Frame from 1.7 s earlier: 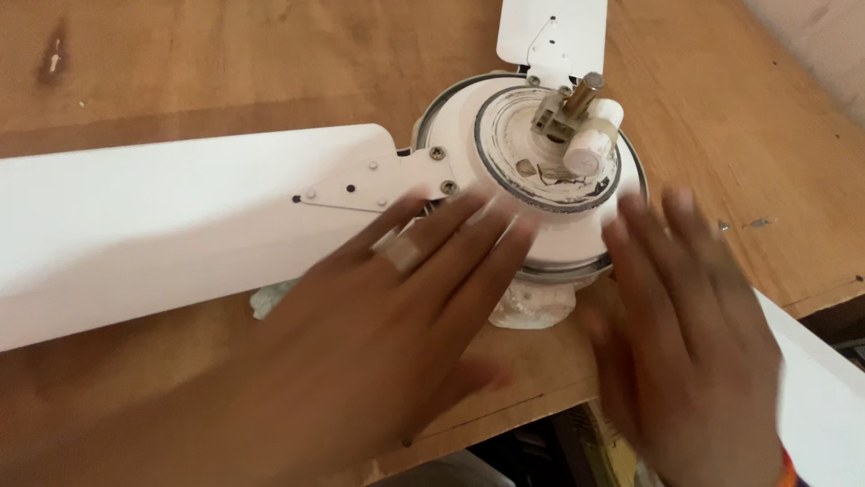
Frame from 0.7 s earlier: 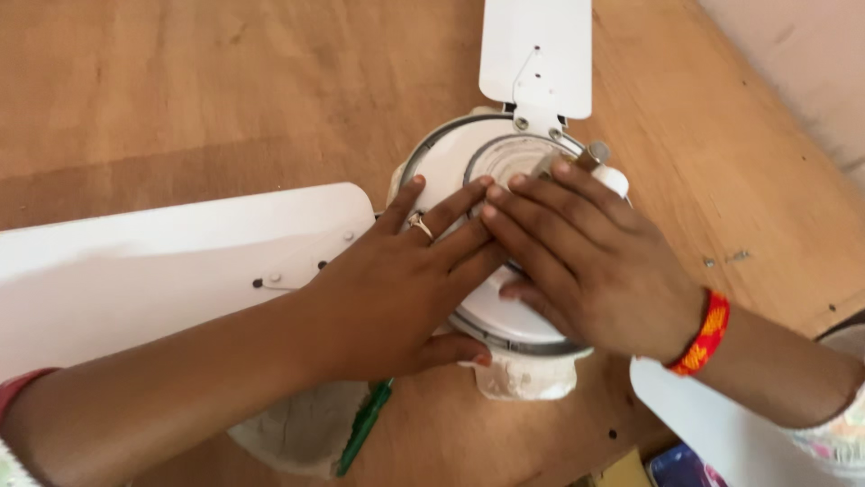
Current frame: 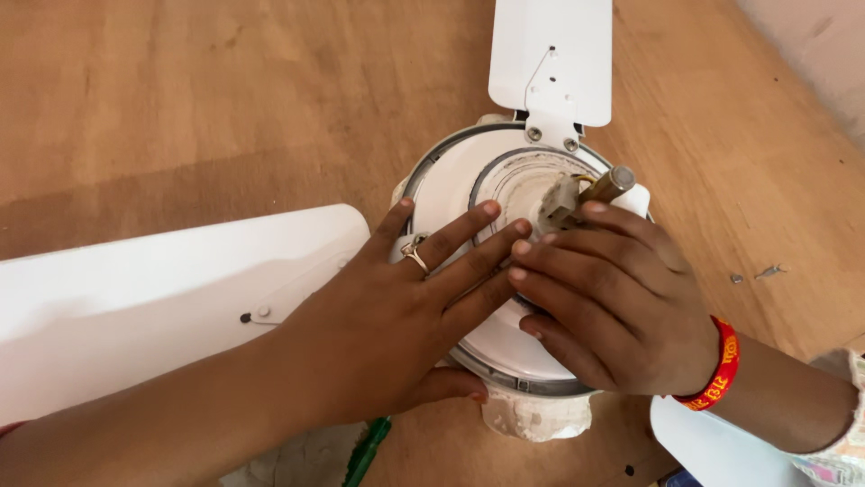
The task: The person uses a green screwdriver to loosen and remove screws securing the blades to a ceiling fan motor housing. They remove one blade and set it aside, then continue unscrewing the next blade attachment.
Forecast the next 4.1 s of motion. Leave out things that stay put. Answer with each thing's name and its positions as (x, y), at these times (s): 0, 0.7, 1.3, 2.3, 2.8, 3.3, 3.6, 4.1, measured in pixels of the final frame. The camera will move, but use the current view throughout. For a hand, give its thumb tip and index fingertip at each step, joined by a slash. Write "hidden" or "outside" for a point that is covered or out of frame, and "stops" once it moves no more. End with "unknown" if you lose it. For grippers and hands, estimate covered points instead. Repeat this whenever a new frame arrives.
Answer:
grey cleaning cloth: (300, 460) (300, 460) (427, 411) (482, 260) (576, 309) (420, 183) (487, 269) (619, 352)
left hand: (479, 402)/(517, 269) (379, 447)/(433, 368) (412, 449)/(445, 380) (462, 408)/(436, 266) (459, 401)/(435, 260) (457, 400)/(419, 266) (451, 389)/(419, 265) (449, 376)/(421, 259)
right hand: (524, 306)/(522, 269) (553, 284)/(560, 248) (543, 391)/(541, 356) (474, 349)/(472, 280) (589, 429)/(539, 352) (457, 222)/(431, 160) (514, 376)/(479, 316) (664, 392)/(628, 364)

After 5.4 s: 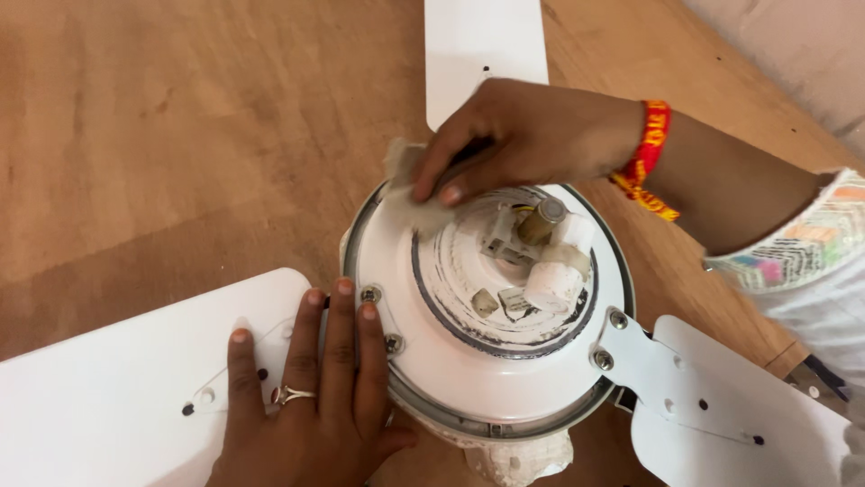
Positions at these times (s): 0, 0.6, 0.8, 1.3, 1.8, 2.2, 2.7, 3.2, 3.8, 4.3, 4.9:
grey cleaning cloth: (416, 189) (402, 239) (443, 245) (514, 195) (546, 349) (577, 317) (573, 311) (571, 314) (615, 177) (629, 228) (629, 228)
white foam support base: (514, 455) (514, 455) (514, 455) (514, 455) (514, 455) (514, 455) (514, 455) (514, 455) (514, 455) (510, 453) (499, 439)
left hand: (423, 426)/(362, 312) (415, 427)/(368, 311) (425, 431)/(368, 311) (421, 428)/(372, 311) (422, 446)/(364, 308) (463, 400)/(409, 224) (492, 396)/(447, 224) (489, 410)/(448, 226) (492, 385)/(468, 224) (489, 372)/(469, 223) (473, 349)/(480, 217)
right hand: (442, 205)/(418, 199) (440, 299)/(437, 294) (463, 244)/(459, 241) (556, 212)/(512, 209) (602, 390)/(558, 352) (534, 442)/(479, 387) (558, 396)/(499, 342) (591, 381)/(532, 335) (630, 219)/(603, 169) (520, 366)/(546, 249) (523, 354)/(566, 277)

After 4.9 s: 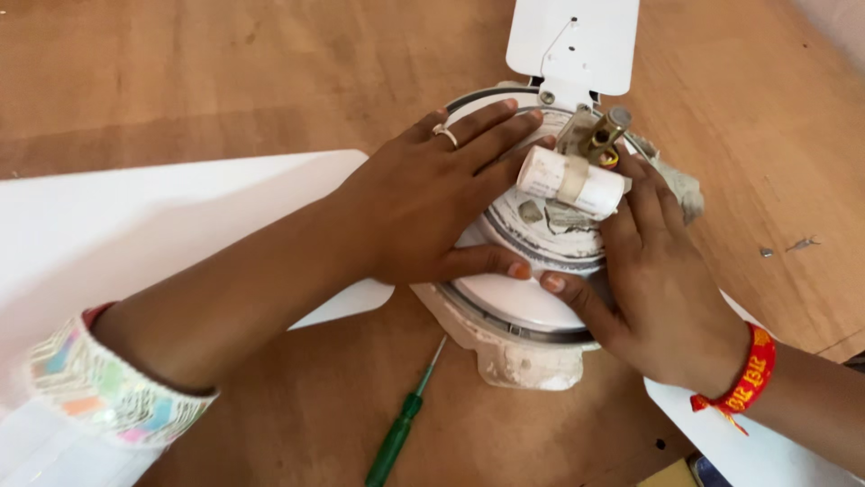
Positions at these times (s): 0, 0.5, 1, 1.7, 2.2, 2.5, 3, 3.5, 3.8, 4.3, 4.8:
green screwdriver: (404, 419) (404, 419) (404, 419) (404, 419) outside (457, 250) (411, 134) (492, 165) (508, 152) (429, 134) (500, 156)
left hand: (512, 263)/(533, 140) (517, 262)/(525, 137) (523, 264)/(519, 137) (522, 257)/(520, 136) (484, 232)/(529, 151) (431, 205)/(484, 161) (437, 203)/(437, 152) (433, 206)/(456, 135) (432, 203)/(450, 140) (427, 201)/(440, 136) (434, 210)/(451, 149)
right hand: (556, 278)/(606, 211) (550, 270)/(595, 191) (549, 266)/(583, 176) (481, 468)/(457, 411) outside (505, 339)/(483, 311) (401, 113)/(411, 128) (494, 195)/(516, 114) (511, 177)/(551, 98) (423, 156)/(414, 77) (491, 179)/(495, 89)

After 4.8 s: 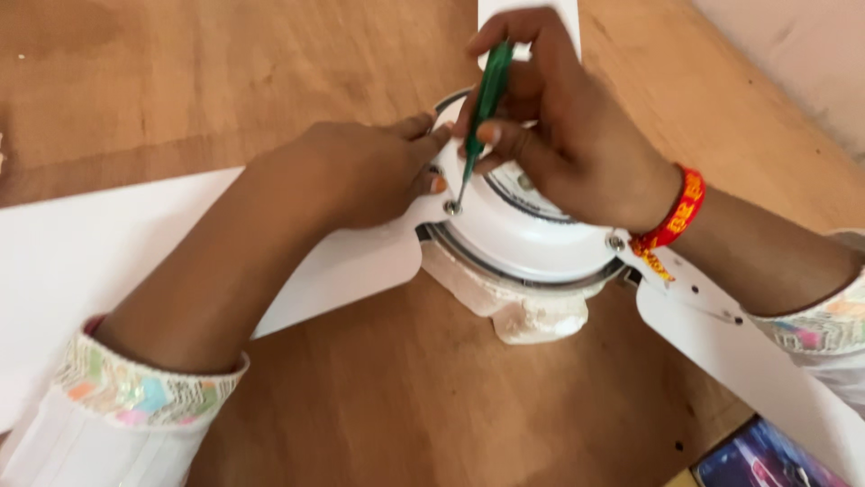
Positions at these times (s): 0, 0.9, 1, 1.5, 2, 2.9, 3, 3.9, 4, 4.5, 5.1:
left hand: (432, 178)/(443, 131) (440, 180)/(444, 124) (441, 182)/(443, 125) (463, 241)/(442, 131) (440, 283)/(437, 143) (432, 271)/(432, 135) stops
right hand: (478, 126)/(475, 49) (464, 149)/(471, 59) (469, 147)/(474, 65) (475, 144)/(486, 80) (480, 151)/(491, 91) (499, 31)/(490, 79) (490, 27)/(488, 86) (490, 47)/(475, 64) (445, 106)/(473, 100) (479, 145)/(473, 142) (476, 136)/(450, 52)

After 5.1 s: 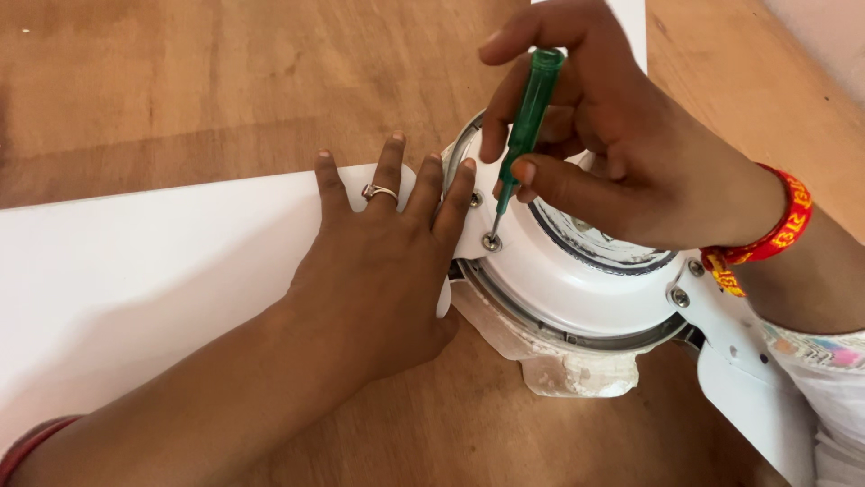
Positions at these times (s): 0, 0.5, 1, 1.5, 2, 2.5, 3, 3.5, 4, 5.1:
right hand: (522, 173)/(501, 70) (531, 139)/(504, 64) (516, 142)/(515, 66) (520, 125)/(510, 74) (529, 127)/(528, 66) (539, 143)/(526, 83) (541, 127)/(516, 51) (534, 129)/(529, 69) (521, 142)/(526, 70) (541, 133)/(533, 24)

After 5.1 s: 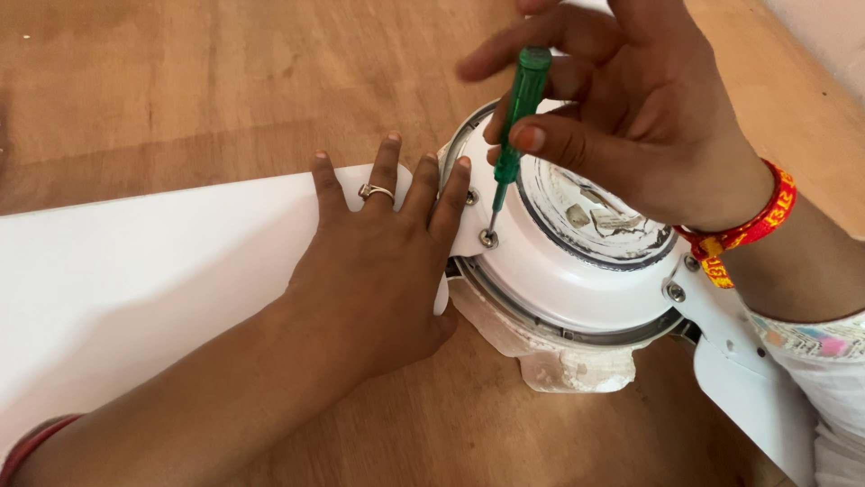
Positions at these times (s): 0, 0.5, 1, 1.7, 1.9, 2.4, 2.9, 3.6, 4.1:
left hand: (448, 305)/(457, 158) (444, 305)/(456, 157) (444, 309)/(456, 159) (444, 308)/(456, 157) (444, 308)/(456, 159) (443, 305)/(455, 156) (444, 307)/(457, 157) (476, 332)/(461, 163) (463, 237)/(476, 212)
right hand: (532, 131)/(522, 22) (521, 137)/(528, 73) (533, 124)/(505, 41) (523, 126)/(499, 59) (515, 148)/(503, 62) (533, 136)/(509, 10) (528, 130)/(507, 63) (551, 112)/(521, 51) (533, 113)/(500, 33)

